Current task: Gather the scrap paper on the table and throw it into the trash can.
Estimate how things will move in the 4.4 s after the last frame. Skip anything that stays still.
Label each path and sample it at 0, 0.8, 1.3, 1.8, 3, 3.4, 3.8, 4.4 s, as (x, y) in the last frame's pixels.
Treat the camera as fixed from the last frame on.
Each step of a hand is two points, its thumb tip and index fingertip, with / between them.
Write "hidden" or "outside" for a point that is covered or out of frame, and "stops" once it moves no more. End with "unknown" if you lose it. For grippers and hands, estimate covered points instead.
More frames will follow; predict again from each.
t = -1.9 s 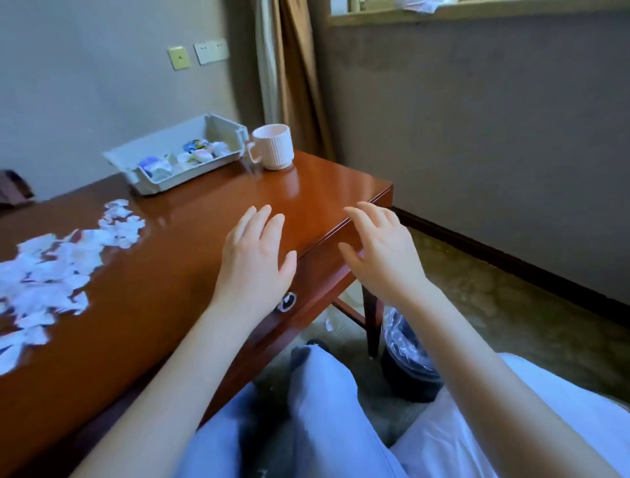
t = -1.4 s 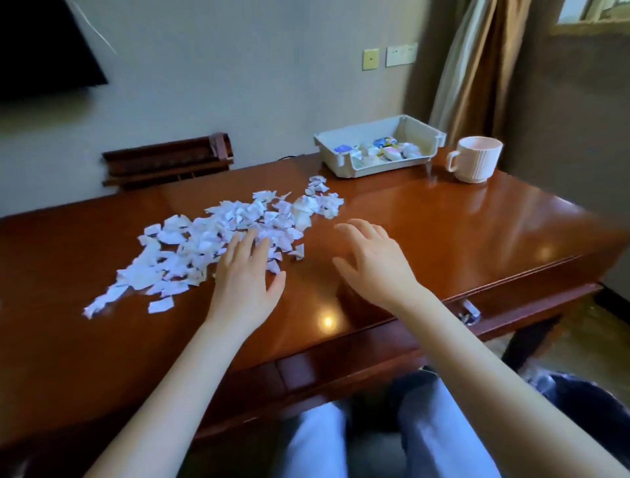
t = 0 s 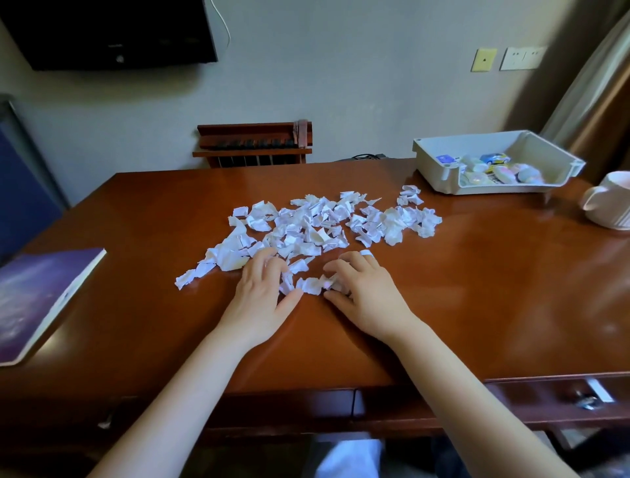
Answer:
handful of white paper scraps: (285, 276) (293, 271) (289, 269) (272, 264) (534, 255) outside outside outside
handful of white paper scraps: (338, 281) (347, 272) (352, 243) (324, 273) (576, 247) outside outside outside
left hand: (298, 285)/(288, 268) (299, 272)/(295, 271) (292, 268)/(291, 259) (276, 255)/(271, 257) (509, 235)/(496, 249) outside outside outside
right hand: (324, 292)/(325, 269) (350, 264)/(346, 267) (354, 242)/(353, 260) (310, 269)/(311, 260) (572, 244)/(599, 270) outside outside outside

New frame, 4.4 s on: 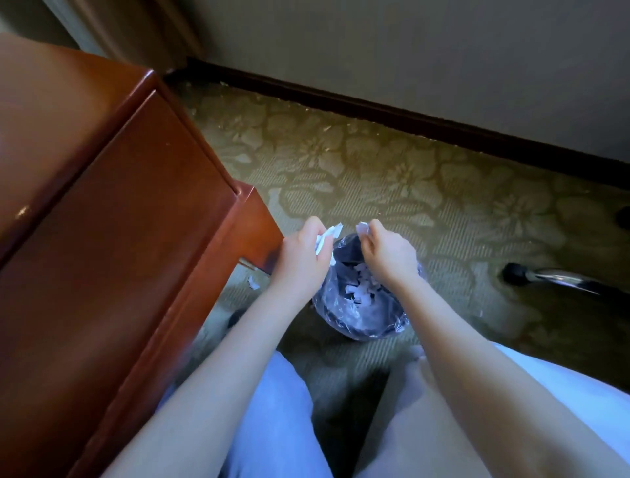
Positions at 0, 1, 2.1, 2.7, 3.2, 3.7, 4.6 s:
handful of white paper scraps: (328, 238) (374, 245) hidden hidden hidden hidden hidden
left hand: (328, 233)/(322, 240) (370, 242)/(364, 241) (367, 235)/(351, 193) (22, 365)/outside unknown
right hand: (368, 228)/(377, 239) (405, 255)/(407, 226) (407, 232)/(411, 192) (279, 249)/(273, 66) unknown

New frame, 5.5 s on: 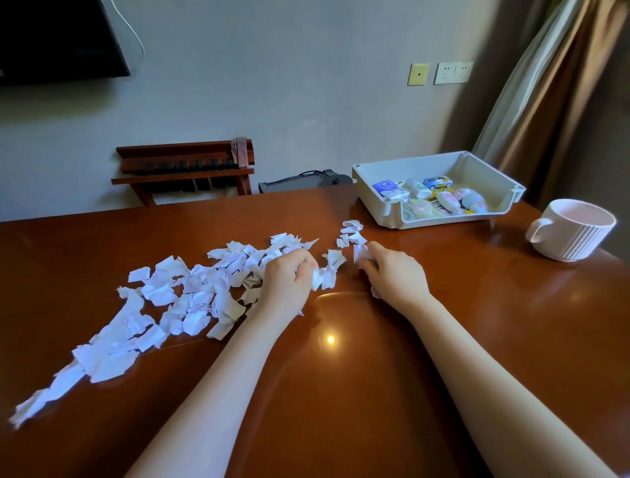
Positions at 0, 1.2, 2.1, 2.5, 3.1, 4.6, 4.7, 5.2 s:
handful of white paper scraps: (315, 277) (321, 256) (372, 272) (579, 345) outside outside outside outside
handful of white paper scraps: (364, 258) (377, 246) (458, 258) outside outside hidden hidden hidden
left hand: (299, 260)/(317, 268) (312, 252)/(324, 243) (390, 253)/(382, 286) (626, 328)/(606, 366) outside outside outside outside
right hand: (361, 252)/(371, 265) (375, 239)/(378, 257) (455, 254)/(453, 279) outside outside outside outside outside

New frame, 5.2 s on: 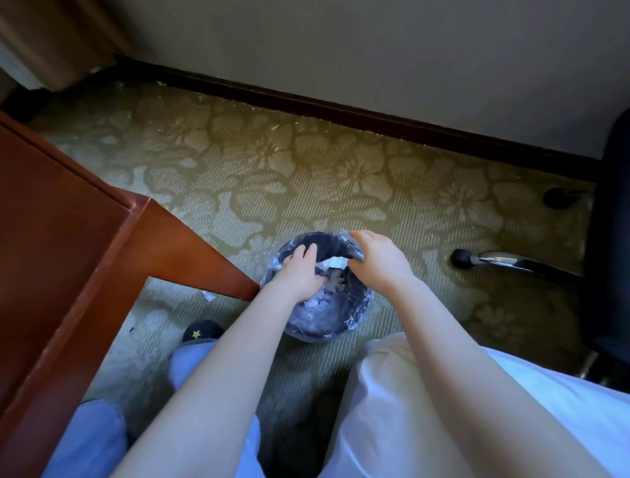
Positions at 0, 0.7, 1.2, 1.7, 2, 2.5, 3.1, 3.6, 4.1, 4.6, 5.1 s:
left hand: (323, 276)/(312, 243) (299, 246)/(286, 204) (209, 242)/(164, 138) unknown
right hand: (353, 257)/(352, 231) (344, 243)/(350, 207) (303, 205)/(328, 127) unknown

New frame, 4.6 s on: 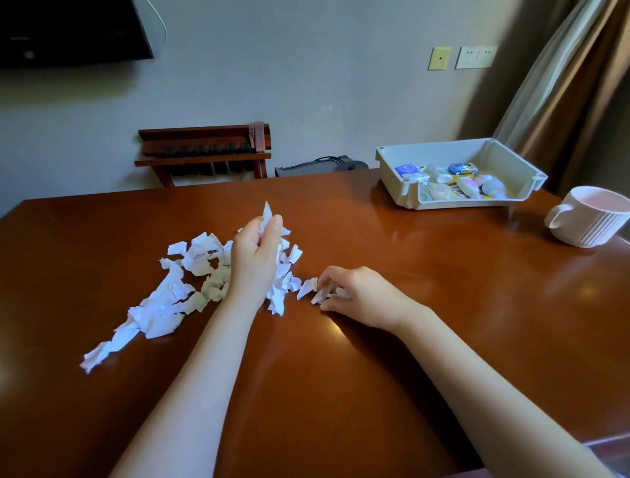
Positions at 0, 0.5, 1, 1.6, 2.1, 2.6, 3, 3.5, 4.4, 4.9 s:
handful of white paper scraps: (270, 225) (305, 227) (456, 268) outside outside outside outside outside hidden hidden
handful of white paper scraps: (329, 292) (357, 269) (528, 284) outside outside outside outside hidden hidden hidden
left hand: (276, 215)/(272, 244) (314, 211)/(309, 242) (478, 247)/(460, 287) outside outside outside outside outside outside outside
right hand: (320, 301)/(319, 285) (349, 271)/(365, 280) (522, 286)/(547, 317) outside outside outside outside outside outside outside

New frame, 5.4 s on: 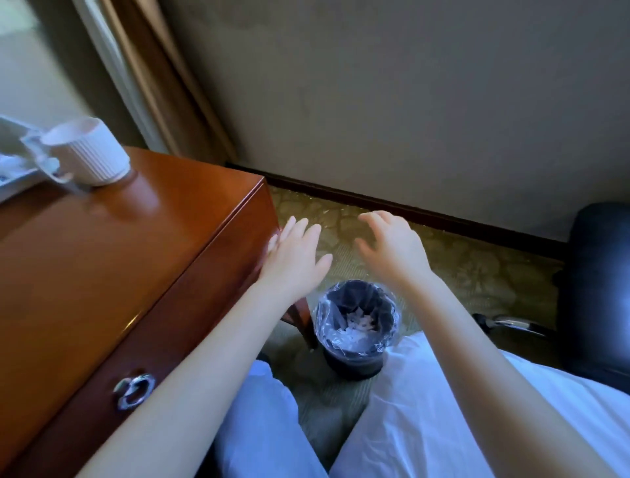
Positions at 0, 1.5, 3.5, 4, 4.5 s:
right hand: (358, 235)/(360, 213) outside outside outside outside

